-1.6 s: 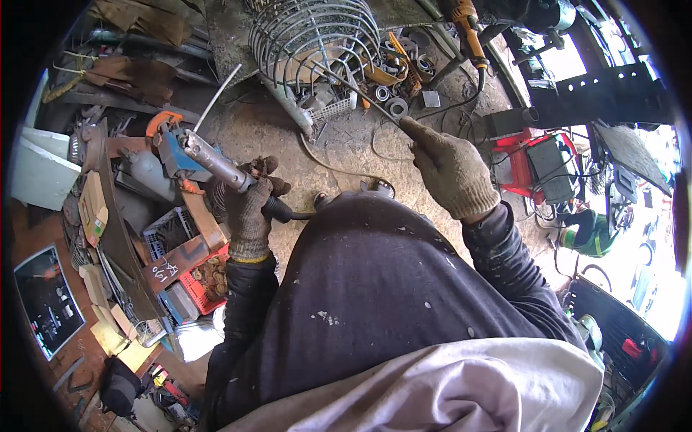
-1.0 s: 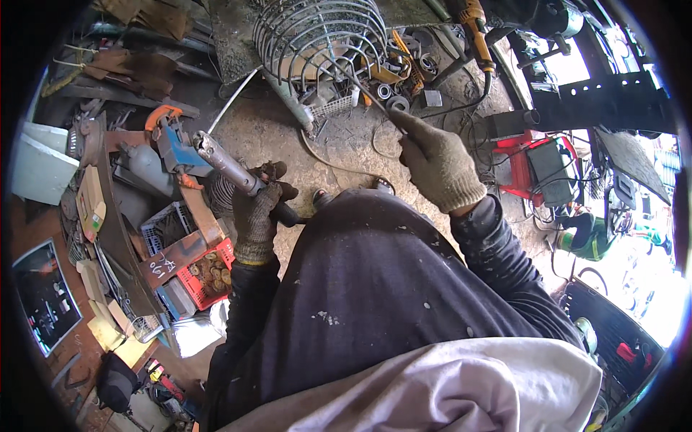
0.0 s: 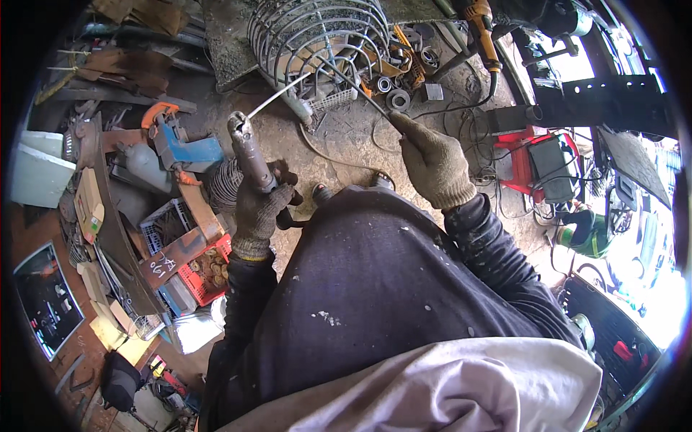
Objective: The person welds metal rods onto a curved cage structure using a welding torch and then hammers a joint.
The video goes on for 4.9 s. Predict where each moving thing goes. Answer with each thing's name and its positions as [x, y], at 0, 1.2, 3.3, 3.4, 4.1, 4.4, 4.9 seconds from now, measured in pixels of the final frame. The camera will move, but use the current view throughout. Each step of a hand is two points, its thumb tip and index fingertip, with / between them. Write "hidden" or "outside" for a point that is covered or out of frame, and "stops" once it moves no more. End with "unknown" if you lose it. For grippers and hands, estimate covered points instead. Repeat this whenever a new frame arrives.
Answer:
welding torch (electrode holder): [251, 154] [254, 138] [241, 156] [241, 157] [231, 161] [229, 167] [221, 182]
thin metal rod: [355, 87] [358, 87] hidden hidden [354, 87] [355, 86] [437, 37]
left hand: [289, 186]/[279, 168] [287, 175]/[280, 158] [275, 176]/[269, 165] [276, 176]/[269, 165] [274, 185]/[261, 171] [271, 187]/[259, 171] [264, 198]/[254, 185]
right hand: [408, 143]/[398, 117] [407, 144]/[397, 116] [405, 143]/[394, 116] [405, 142]/[393, 116] [402, 140]/[392, 112] [406, 143]/[393, 115] [472, 118]/[463, 95]

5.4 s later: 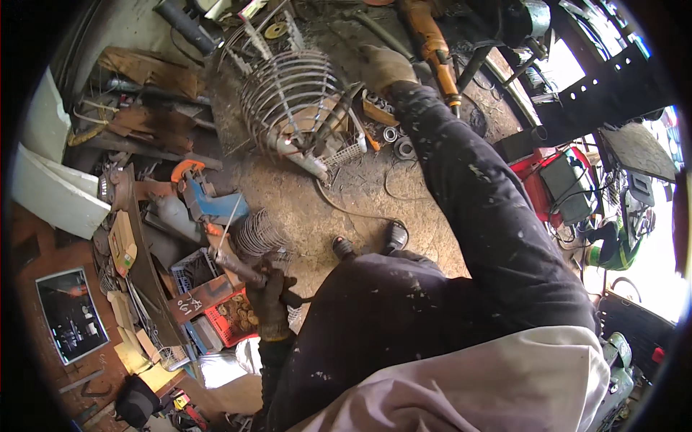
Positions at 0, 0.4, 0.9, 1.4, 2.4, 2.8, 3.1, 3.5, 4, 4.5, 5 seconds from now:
welding torch (electrode holder): [242, 269] [264, 220] [453, 155] [529, 202] [483, 283] [484, 284] [478, 277] [475, 273] [472, 263] [473, 267] [458, 260]
left hand: [277, 273]/[266, 264] [310, 232]/[289, 218] [468, 211]/[456, 169] [315, 244]/[310, 234] [305, 318]/[304, 316] [316, 337]/[317, 336] [312, 307]/[310, 297] [315, 326]/[318, 319] [318, 321]/[318, 309] [311, 317]/[308, 312] [310, 314]/[308, 308]
right hand: [359, 62]/[359, 52] [357, 205]/[358, 161] [442, 205]/[473, 164] [505, 215]/[511, 213] [463, 290]/[470, 290] [465, 294]/[469, 295] [459, 290]/[466, 288] [460, 287]/[467, 287] [455, 282]/[463, 280] [456, 286]/[464, 283] [445, 281]/[455, 277]

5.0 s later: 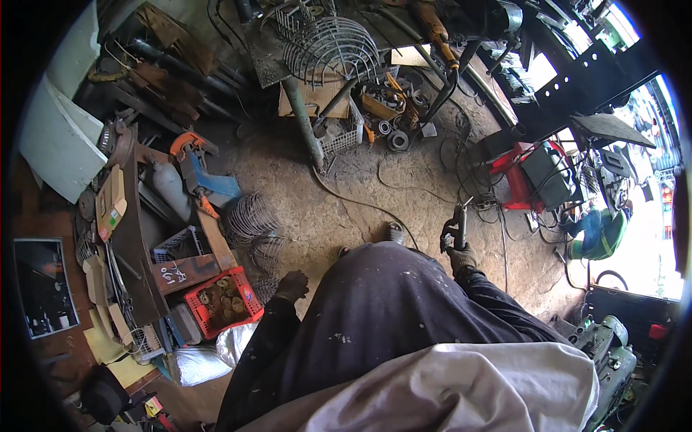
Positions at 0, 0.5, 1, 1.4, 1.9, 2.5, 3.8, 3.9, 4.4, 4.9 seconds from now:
welding torch (electrode holder): [458, 228] [455, 228] [457, 226] [456, 226] [457, 228] [454, 229] [452, 230] [449, 225] [457, 206] [534, 129]
left hand: [307, 290]/[305, 284] [306, 289]/[303, 283] [308, 288]/[305, 281] [308, 288]/[305, 280] [308, 285]/[306, 279] [307, 290]/[304, 284] [303, 282]/[299, 277] [300, 264]/[296, 265] [301, 52]/[294, 48] [321, 29]/[313, 21]
right hand: [448, 248]/[456, 246] [443, 246]/[453, 245] [445, 247]/[453, 242] [445, 246]/[453, 241] [444, 245]/[454, 243] [444, 251]/[452, 246] [440, 248]/[450, 247] [438, 243]/[448, 242] [446, 218]/[452, 221] [520, 134]/[523, 137]

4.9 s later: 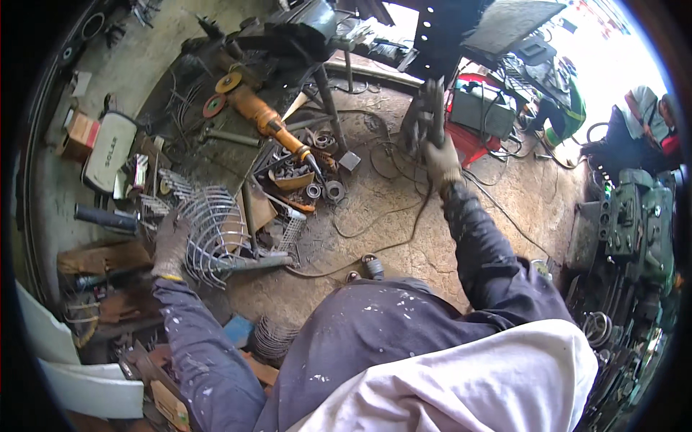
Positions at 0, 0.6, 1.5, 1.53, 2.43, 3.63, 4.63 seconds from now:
welding torch (electrode holder): [434, 113] [375, 26] [328, 31] [327, 27] [344, 38] stops
left hand: [182, 220]/[172, 211] [186, 222]/[180, 214] [179, 235]/[172, 226] [178, 236]/[171, 227] unknown
right hand: [423, 140]/[429, 134] [360, 35]/[381, 30] [319, 47]/[340, 38] [320, 48]/[340, 38] [379, 133]/[391, 125] [357, 220]/[357, 218] [343, 218]/[340, 220]

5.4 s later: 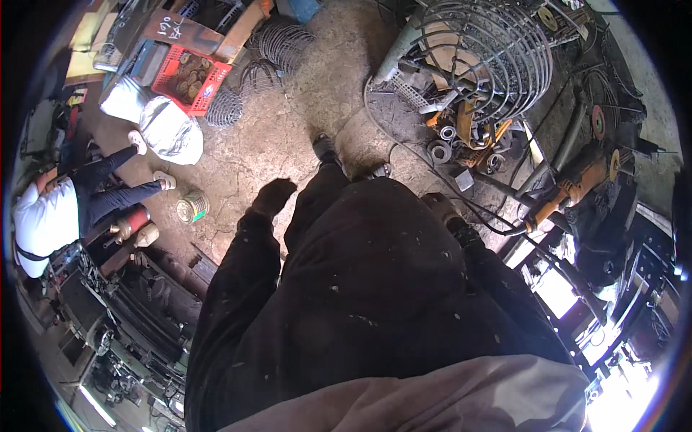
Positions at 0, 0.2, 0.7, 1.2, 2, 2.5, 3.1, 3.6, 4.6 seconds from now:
left hand: [289, 190]/[294, 184] [293, 180]/[296, 174] [288, 230]/[289, 233] [282, 189]/[283, 178] [255, 157]/[260, 153] [246, 106]/[246, 104] [250, 98]/[256, 92] [244, 101]/[252, 96] [257, 87]/[268, 81]
right hand: [418, 206]/[421, 196] [418, 195]/[422, 194] [416, 206]/[420, 203] [421, 206]/[422, 206] [410, 204]/[413, 208] [395, 199]/[390, 202] [467, 218]/[455, 207] [409, 204]/[397, 206] [420, 205]/[410, 206]

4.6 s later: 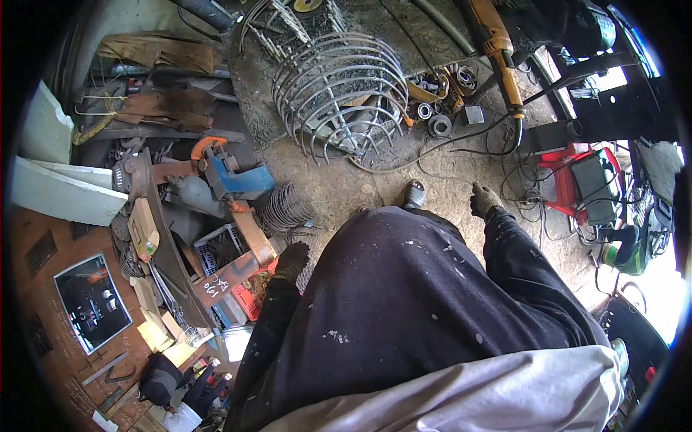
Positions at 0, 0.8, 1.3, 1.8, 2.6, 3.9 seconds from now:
orange angle grinder: [495, 45] [495, 45] [502, 46] [542, 53] [311, 237] [455, 243]
left hand: [307, 257]/[307, 246] [315, 245]/[314, 238] [317, 248]/[319, 241] [314, 218]/[316, 211] [345, 194]/[386, 143] [401, 216]/[401, 183]
right hand: [474, 181]/[471, 190] [523, 116]/[496, 114] [508, 64]/[488, 60] [501, 103]/[498, 83] [343, 238]/[379, 174] [462, 201]/[479, 174]

